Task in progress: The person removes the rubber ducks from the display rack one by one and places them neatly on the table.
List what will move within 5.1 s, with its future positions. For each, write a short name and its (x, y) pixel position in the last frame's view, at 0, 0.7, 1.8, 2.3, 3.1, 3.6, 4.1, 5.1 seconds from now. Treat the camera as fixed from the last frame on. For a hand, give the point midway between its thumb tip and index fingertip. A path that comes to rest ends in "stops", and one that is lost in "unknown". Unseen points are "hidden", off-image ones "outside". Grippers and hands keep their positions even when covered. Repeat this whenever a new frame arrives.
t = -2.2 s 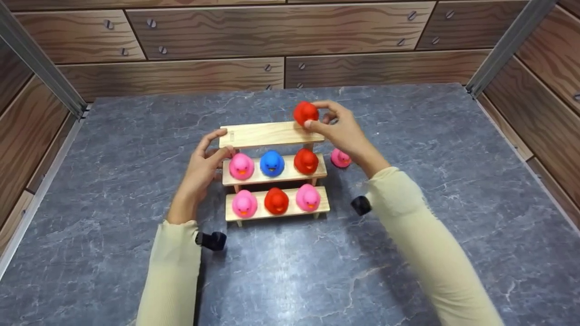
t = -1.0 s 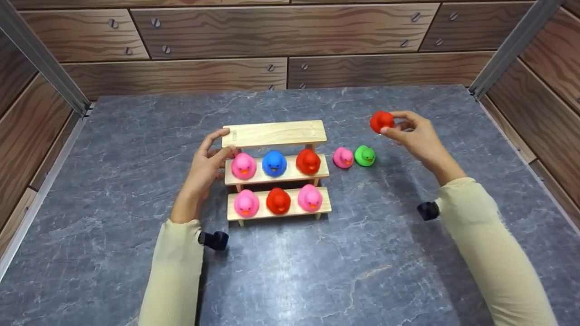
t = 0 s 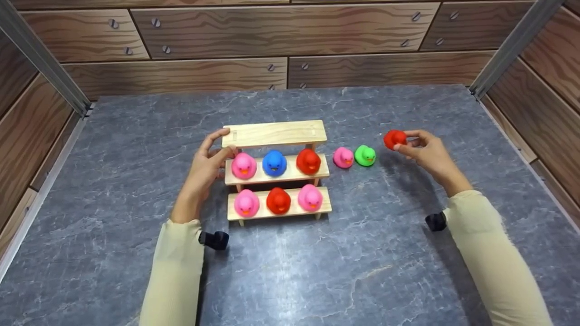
red rubber duck: (394, 139) (396, 149) (388, 156) stops
right hand: (403, 146) (404, 155) (398, 163) (395, 163) (398, 153) (389, 150) (367, 158) (325, 169)

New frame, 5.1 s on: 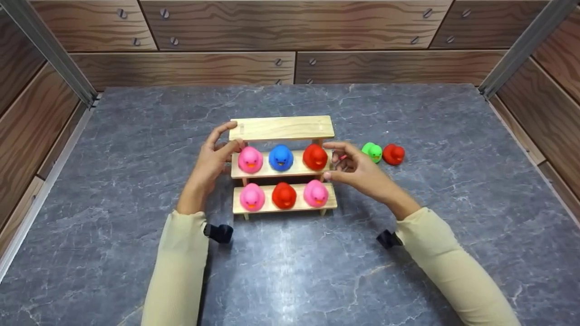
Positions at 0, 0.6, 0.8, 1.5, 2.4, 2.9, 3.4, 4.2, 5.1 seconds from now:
red rubber duck: (314, 158) (314, 158) (314, 158) (314, 157) (318, 157) (334, 159) (349, 160) (355, 166) (354, 175)
right hand: (331, 165) (326, 164) (324, 164) (324, 164) (328, 165) (345, 167) (357, 169) (365, 173) (364, 181)

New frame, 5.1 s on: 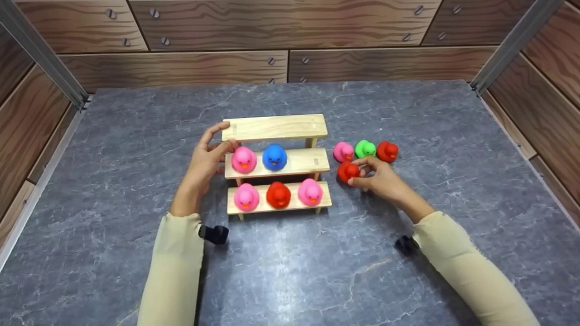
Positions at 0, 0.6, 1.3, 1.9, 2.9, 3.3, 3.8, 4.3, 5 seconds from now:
right hand: (358, 178) (358, 179) (357, 180) (357, 179) (358, 163) (348, 161) (338, 160) (314, 163) (291, 162)

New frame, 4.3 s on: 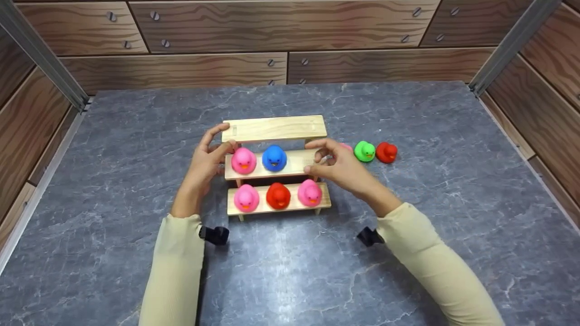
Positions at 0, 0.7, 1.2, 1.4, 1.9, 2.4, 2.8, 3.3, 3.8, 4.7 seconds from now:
blue rubber duck: (274, 158) (274, 158) (274, 158) (274, 158) (274, 158) (276, 158) (282, 159) (304, 158) (330, 150) (362, 151)
right hand: (314, 164) (290, 163) (285, 164) (284, 164) (283, 164) (285, 164) (292, 165) (315, 166) (341, 158) (371, 159)

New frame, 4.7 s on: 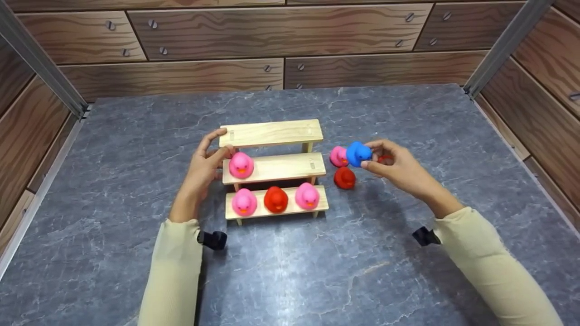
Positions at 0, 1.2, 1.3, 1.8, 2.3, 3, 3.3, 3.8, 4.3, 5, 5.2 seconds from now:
blue rubber duck: (358, 154) (372, 167) (372, 169) (371, 174) stops
right hand: (367, 161) (381, 174) (382, 174) (380, 179) (379, 182) (379, 182) (379, 182) (383, 171) (376, 157) (333, 164) (321, 166)

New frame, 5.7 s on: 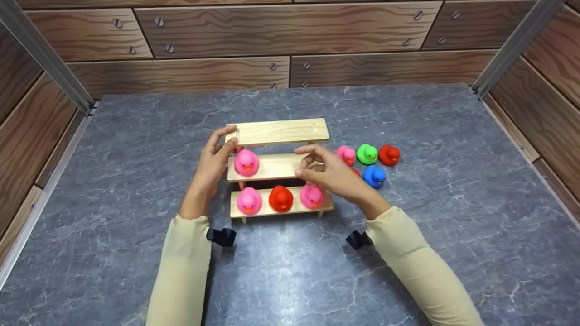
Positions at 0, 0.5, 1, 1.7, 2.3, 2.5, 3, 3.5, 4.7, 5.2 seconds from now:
pink rubber duck: (246, 163) (246, 163) (246, 163) (246, 163) (245, 163) (245, 165) (251, 163) (260, 162) (291, 157) (320, 155)
right hand: (304, 168) (286, 168) (266, 168) (258, 170) (256, 170) (256, 170) (263, 169) (273, 167) (303, 164) (331, 162)

